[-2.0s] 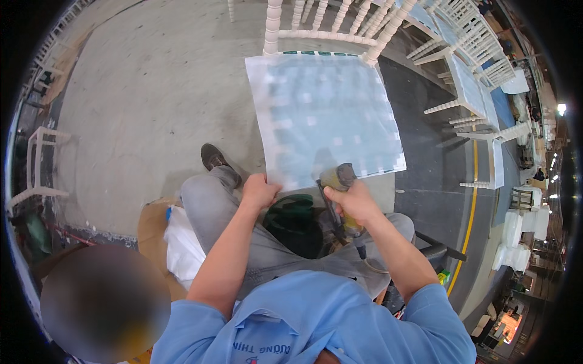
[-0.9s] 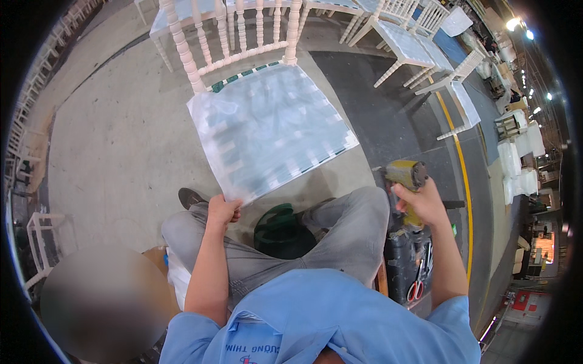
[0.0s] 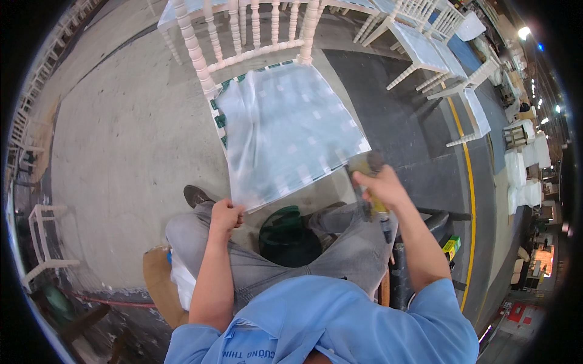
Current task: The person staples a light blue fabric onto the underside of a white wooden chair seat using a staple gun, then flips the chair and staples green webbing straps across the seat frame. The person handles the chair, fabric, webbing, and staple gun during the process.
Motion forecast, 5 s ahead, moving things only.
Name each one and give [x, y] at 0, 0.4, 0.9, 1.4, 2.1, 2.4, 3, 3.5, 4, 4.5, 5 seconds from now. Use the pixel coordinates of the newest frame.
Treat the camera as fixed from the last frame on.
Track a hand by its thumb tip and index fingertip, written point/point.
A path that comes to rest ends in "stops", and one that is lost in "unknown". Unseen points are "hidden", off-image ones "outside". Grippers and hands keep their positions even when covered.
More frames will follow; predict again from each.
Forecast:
white wooden spindle-back chair: [269, 89] [272, 93] [269, 89] [254, 99] [246, 110] [233, 120] [239, 123] stops
light blue fabric sheet: [287, 132] [281, 138] [281, 136] [288, 144] [293, 137] [283, 132] [288, 132] [286, 130] [293, 132] [288, 127] [291, 122]
yellow pneumatic staple gun: [367, 180] [462, 211] [429, 261] stops
left hand: [243, 207]/[241, 209] [231, 166]/[225, 165] [231, 156]/[233, 160] [252, 184]/[254, 183] [254, 167]/[265, 163] [264, 180]/[266, 186] [255, 173]/[260, 172] [219, 175]/[221, 171] [270, 189]/[263, 180] [306, 175]/[306, 172] [270, 161]/[274, 156]
right hand: [354, 175]/[359, 174] [449, 210]/[454, 193] [428, 249]/[427, 248] [434, 238]/[441, 233] [348, 144]/[339, 142] [353, 147]/[346, 149] [343, 188]/[348, 181] [343, 189]/[346, 175] [344, 189]/[343, 183] [342, 180]/[342, 179] [345, 179]/[345, 180]

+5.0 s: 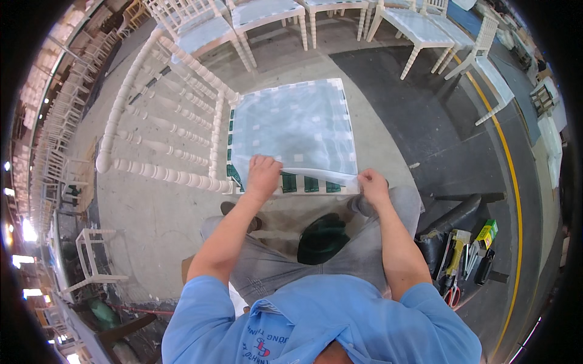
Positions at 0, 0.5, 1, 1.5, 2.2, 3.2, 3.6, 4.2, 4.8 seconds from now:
yellow pneumatic staple gun: [456, 248] [456, 248] [456, 248] [456, 248] [456, 248] [456, 248] [456, 248] [457, 248] [459, 202]
left hand: [279, 170]/[282, 165] [238, 170]/[243, 159] [235, 173]/[241, 160] [248, 179]/[251, 161] [348, 185]/[348, 182] [349, 190]/[349, 187] [350, 200]/[356, 189] [342, 206]/[351, 189] [339, 207]/[349, 190]
right hand: [357, 177]/[358, 178] [354, 179]/[356, 178] [352, 182]/[354, 176] [353, 181]/[354, 177] [357, 188]/[358, 182] [359, 191]/[358, 188] [364, 191]/[363, 186] [453, 258]/[459, 256] [452, 204]/[457, 192]

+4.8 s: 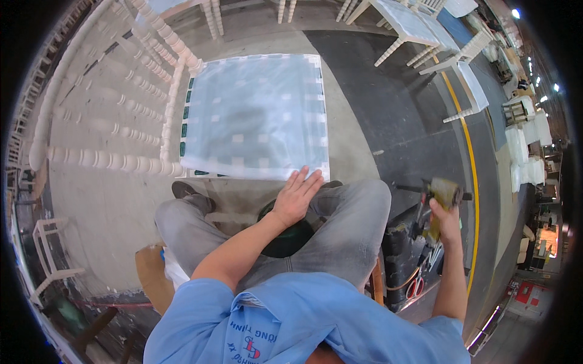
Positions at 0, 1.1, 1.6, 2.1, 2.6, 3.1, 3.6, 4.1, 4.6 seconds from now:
white wooden spindle-back chair: [197, 114] [197, 114] [197, 114] [198, 112] [214, 98] [210, 99] [212, 95] stops
light blue fabric sheet: [255, 116] [250, 118] [254, 119] [252, 119] [249, 126] [239, 137] [235, 138] [221, 138] [218, 135]
yellow pneumatic staple gun: [439, 205] [338, 170] [406, 184] [424, 229] [432, 239] [428, 214] [359, 181] [199, 197] [205, 197]
left hand: [308, 195]/[321, 177] [312, 196]/[325, 178] [297, 193]/[295, 173] [237, 152]/[234, 158] [207, 140]/[215, 143] [223, 174]/[218, 186] stops
right hand: [429, 204]/[433, 192] [348, 186]/[341, 167] [394, 182]/[395, 173] [411, 226]/[414, 212] [421, 239]/[425, 228] [418, 212]/[425, 191] [372, 170]/[372, 108] [241, 193]/[213, 176] [238, 192]/[215, 185]

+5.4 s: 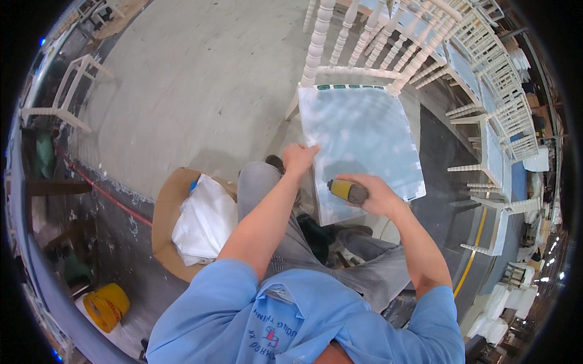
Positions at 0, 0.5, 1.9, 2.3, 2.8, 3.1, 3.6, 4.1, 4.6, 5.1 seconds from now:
light blue fabric sheet: [360, 150] [362, 152] [364, 155] [360, 146] [355, 139] [357, 139] [356, 152] [359, 153] [361, 153] [355, 142]
yellow pneumatic staple gun: [348, 191] [383, 191] [386, 187] [360, 149] [309, 134] [312, 137] [324, 106] [307, 97] [319, 91] [305, 71]
left hand: [319, 149]/[308, 156] [318, 129]/[312, 134] [316, 135]/[308, 137] [311, 134]/[308, 139] [311, 135]/[310, 139] [313, 137]/[310, 141] [313, 113]/[305, 119] [313, 115]/[312, 119] [311, 105]/[307, 108] [306, 100]/[304, 102]
right hand: [349, 202]/[339, 177] [369, 209]/[367, 180] [371, 216]/[371, 186] [362, 187]/[354, 158] [335, 173]/[320, 152] [337, 175]/[322, 154] [345, 151]/[334, 127] [332, 148]/[319, 128] [342, 146]/[329, 124] [331, 123]/[324, 108]

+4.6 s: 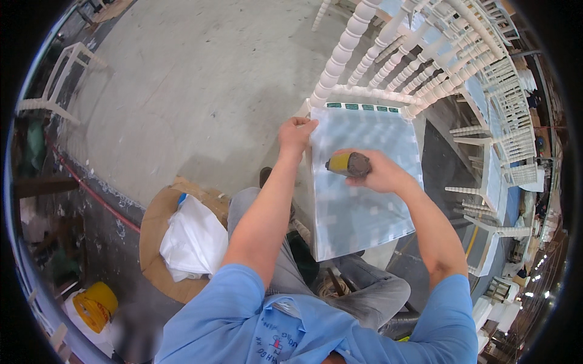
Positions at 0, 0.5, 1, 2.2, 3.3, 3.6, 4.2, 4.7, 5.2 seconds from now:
light blue fabric sheet: [367, 188] [364, 179] [366, 179] [358, 184] [360, 181] [359, 181] [361, 184] [364, 185] [357, 182]
yellow pneumatic staple gun: [348, 165] [330, 123] [317, 122] [381, 118] [381, 118] [381, 118] [368, 114] [317, 96] [322, 105]
left hand: [316, 123]/[311, 125] [311, 116]/[308, 119] [314, 118]/[310, 120] [312, 125]/[312, 128] [306, 122]/[300, 123] [301, 123]/[291, 120] [306, 122]/[296, 120] [309, 122]/[300, 120] [301, 119]/[295, 117]
right hand: [349, 183]/[337, 156] [339, 155]/[332, 133] [331, 152]/[326, 135] [319, 125]/[312, 119] [321, 114]/[324, 109] [359, 118]/[365, 111] [359, 144]/[360, 127] [336, 136]/[323, 110] [324, 137]/[314, 109]

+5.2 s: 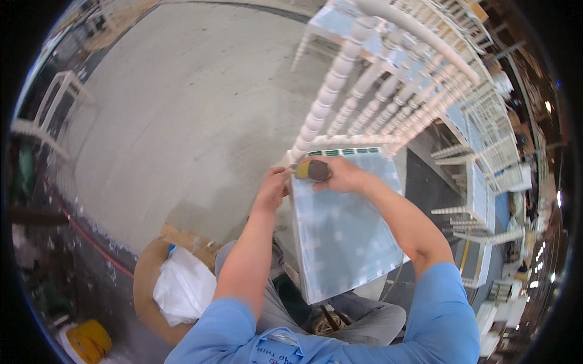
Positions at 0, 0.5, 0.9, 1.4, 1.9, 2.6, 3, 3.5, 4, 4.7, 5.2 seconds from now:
white wooden spindle-back chair: [346, 166] [355, 168] [356, 170] [365, 178] [352, 170] [352, 170] [352, 170] [352, 170] [352, 170] [414, 225] [490, 249]
light blue fabric sheet: [346, 226] [349, 217] [346, 211] [355, 219] [353, 219] [353, 219] [353, 219] [353, 219] [353, 219] [385, 260] [460, 268]
yellow pneumatic staple gun: [312, 170] [467, 271] outside outside outside outside stops
left hand: [291, 169]/[286, 166] [312, 153]/[300, 139] [331, 169]/[312, 169] [337, 211]/[297, 188] [319, 223]/[307, 192] [302, 277]/[303, 260] [290, 287]/[289, 269] [299, 276]/[293, 264] [425, 65]/[424, 40] [521, 202]/[512, 192] [542, 269]/[539, 267]
right hand: [314, 189]/[304, 162] [442, 270]/[454, 253] outside [403, 360]/[397, 356] [383, 363]/outside [395, 308]/[404, 300] [380, 298]/[385, 295] [378, 298]/[377, 292] [385, 311]/[382, 309] outside outside

